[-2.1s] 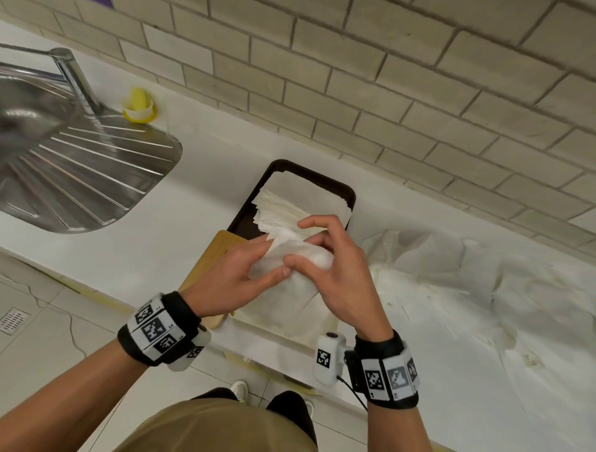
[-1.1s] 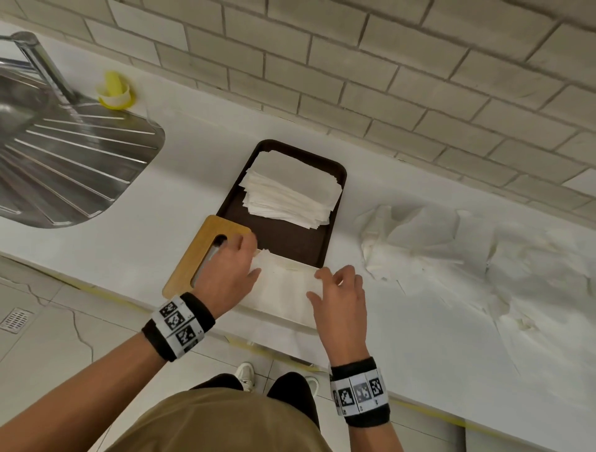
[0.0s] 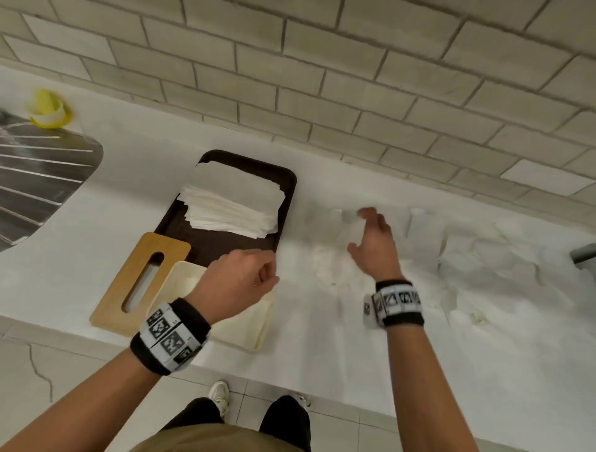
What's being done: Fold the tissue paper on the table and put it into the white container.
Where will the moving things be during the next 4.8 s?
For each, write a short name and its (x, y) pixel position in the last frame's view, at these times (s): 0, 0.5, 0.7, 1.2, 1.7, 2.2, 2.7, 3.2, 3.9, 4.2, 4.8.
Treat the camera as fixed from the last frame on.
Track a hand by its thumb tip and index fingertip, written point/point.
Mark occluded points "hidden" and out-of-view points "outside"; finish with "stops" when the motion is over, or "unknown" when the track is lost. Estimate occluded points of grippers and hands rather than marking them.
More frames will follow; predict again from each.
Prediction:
bunch of folded white tissues: hidden hidden (376, 246) (380, 238) (377, 255) (362, 267) (357, 285) (364, 287) (350, 283) (346, 288) (355, 291)
left hand: (277, 279)/(267, 277) (355, 294)/(338, 267) (354, 282)/(347, 265) (390, 263)/(347, 229) (376, 252)/(376, 249) (357, 263)/(363, 262) (354, 262)/(341, 276) (361, 270)/(351, 270) (353, 278)/(347, 274) (345, 279)/(342, 278) (333, 285)/(345, 292)
right hand: (354, 248)/(358, 216) (365, 268)/(370, 269) (391, 253)/(376, 225) (384, 230)/(376, 220) (385, 250)/(389, 246) (393, 254)/(388, 240) (374, 270)/(372, 275) (391, 259)/(374, 262) (395, 242)/(393, 232) (383, 246)/(389, 241) (375, 301)/(369, 285)

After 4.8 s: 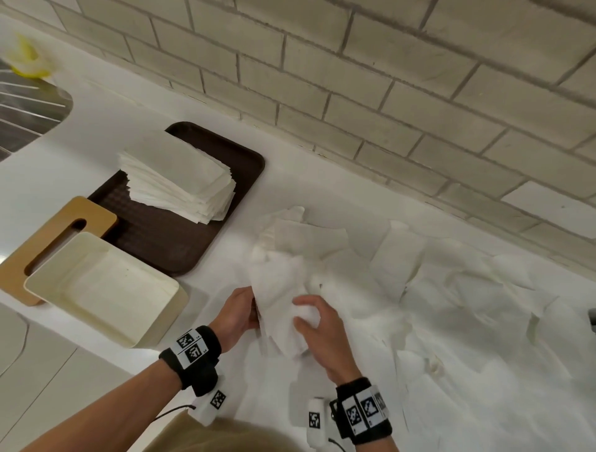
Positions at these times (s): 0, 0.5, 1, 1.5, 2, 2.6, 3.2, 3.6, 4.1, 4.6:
bunch of folded white tissues: (282, 303) (278, 318) (273, 324) (267, 310) (215, 277) (152, 260) (130, 265) (137, 277) (142, 272) (115, 277)
left hand: (261, 291)/(275, 302) (263, 299)/(276, 293) (255, 295)/(267, 290) (247, 281)/(261, 286) (175, 266)/(187, 266) (53, 250)/(97, 246) (48, 244)/(33, 229) (67, 260)/(64, 259) (53, 255)/(43, 249) (128, 295)/(121, 288)
right hand: (298, 320)/(294, 300) (284, 303)/(296, 287) (267, 317)/(263, 283) (264, 283)/(273, 275) (279, 269)/(285, 261) (94, 236)/(97, 233) (120, 282)/(148, 256) (127, 293)/(137, 271) (131, 278)/(153, 255) (298, 311)/(324, 324)

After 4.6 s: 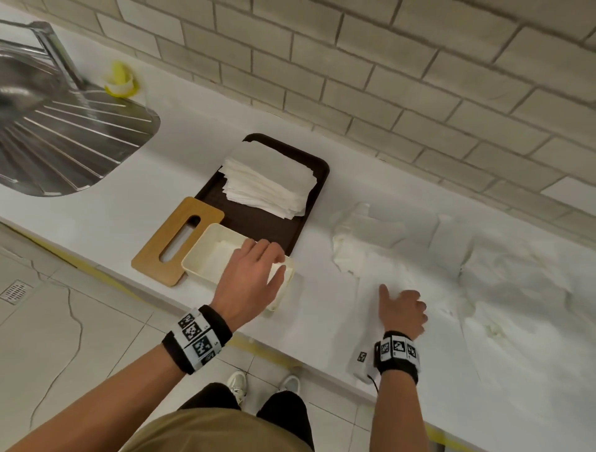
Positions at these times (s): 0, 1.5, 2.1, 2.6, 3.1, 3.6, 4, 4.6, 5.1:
large white tissue sheet: (396, 298) (363, 253) (280, 263) (249, 271) (242, 259) (240, 264) (250, 270) stops
bunch of folded white tissues: hidden hidden hidden hidden hidden hidden (374, 231) (392, 229) (339, 243)
left hand: (280, 268)/(278, 261) (377, 249)/(363, 262) (261, 201)/(265, 209) (229, 251)/(237, 226) (226, 243)/(231, 230) (194, 279)/(195, 274) (273, 244)/(270, 239) (376, 265)/(370, 266) (333, 250)/(332, 244)
right hand: (382, 288)/(402, 299) (372, 271)/(365, 261) (313, 253)/(331, 240) (285, 267)/(301, 246) (276, 263)/(281, 251) (266, 294)/(266, 293) (363, 248)/(361, 225) (394, 236)/(402, 222) (378, 261)/(386, 240)

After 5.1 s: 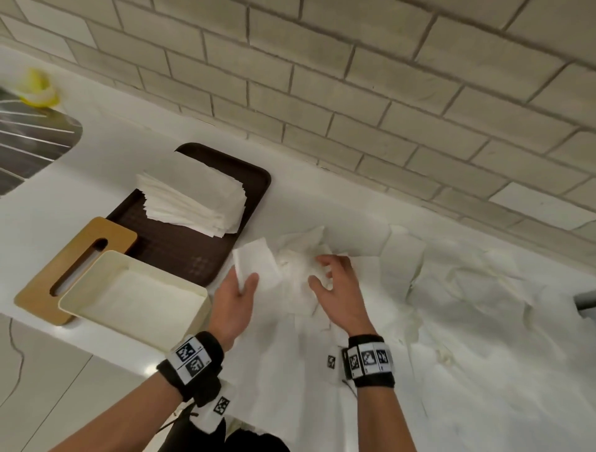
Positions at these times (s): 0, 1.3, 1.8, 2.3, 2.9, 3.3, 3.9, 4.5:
bunch of folded white tissues: (258, 267) (283, 304) (281, 296) (284, 320) (294, 334) stops
left hand: (252, 274)/(253, 267) (250, 275)/(275, 281) (276, 283)/(283, 281) (261, 291)/(275, 294) (275, 304)/(287, 306) (273, 305)/(289, 309) (275, 300)/(285, 303) (280, 292)/(296, 300)
right hand: (305, 284)/(316, 259) (299, 288)/(300, 290) (300, 277)/(300, 280) (355, 245)/(367, 253) (349, 272)/(361, 294) (320, 319)/(329, 340) (326, 339)/(330, 360) (328, 312)/(315, 309)

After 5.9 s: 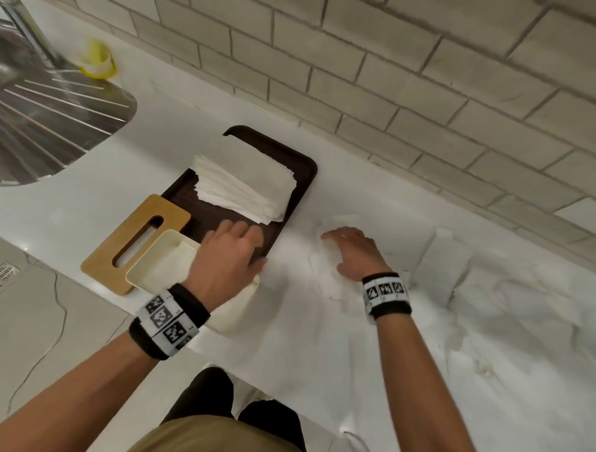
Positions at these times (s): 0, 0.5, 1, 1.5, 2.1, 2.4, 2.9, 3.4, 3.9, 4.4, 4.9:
white tissue sheet: (331, 261) (335, 258) (258, 237) (174, 270) (121, 268) (177, 269) (189, 286) stops
folded white tissue: hidden hidden hidden hidden hidden hidden (326, 244) (341, 229) (364, 248) (338, 266) (256, 285)
left hand: (261, 264)/(253, 247) (337, 278)/(308, 245) (229, 212)/(232, 200) (178, 307)/(163, 240) (113, 271)/(130, 230) (163, 270)/(175, 231) (188, 266)/(190, 233) (308, 297)/(304, 286) (357, 240)/(339, 234) (318, 237)/(317, 241) (242, 238)/(233, 235)
right hand: (344, 267)/(325, 241) (352, 242)/(351, 238) (284, 266)/(298, 249) (225, 266)/(232, 269) (187, 259)/(213, 232) (208, 269)/(231, 234) (262, 267)/(272, 266) (332, 247)/(355, 241) (385, 234)/(394, 218) (378, 260)/(393, 253) (279, 268)/(280, 281)

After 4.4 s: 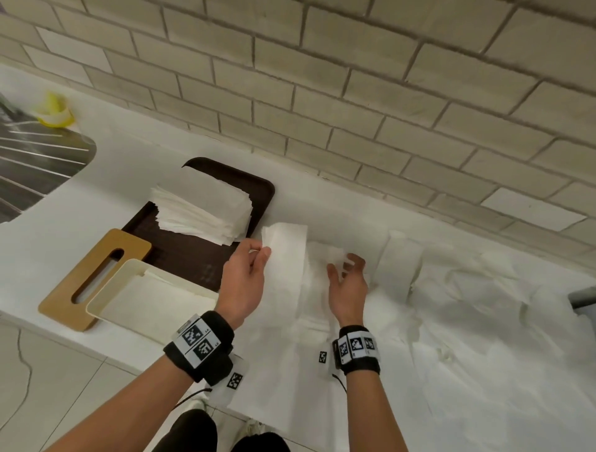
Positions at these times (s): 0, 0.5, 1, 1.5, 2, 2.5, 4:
folded white tissue: (283, 270) (200, 292) (49, 328) (37, 334) (153, 301) (162, 309) (160, 305)
narrow folded white tissue: hidden (223, 254) (138, 279) (122, 314) hidden hidden hidden
folded white tissue: (322, 284) (322, 284) (322, 284) (322, 284) (322, 284) (322, 284) (283, 365)
left hand: (265, 247)/(265, 251) (186, 253)/(181, 253) (39, 277)/(74, 271) (47, 302)/(44, 282) (128, 278)/(125, 266) (159, 299)/(171, 285) (272, 352)/(282, 362)
right hand: (330, 264)/(345, 256) (222, 276)/(225, 288) (150, 268)/(149, 267) (97, 275)/(122, 261) (192, 303)/(208, 294) (180, 314)/(178, 298) (292, 390)/(311, 362)

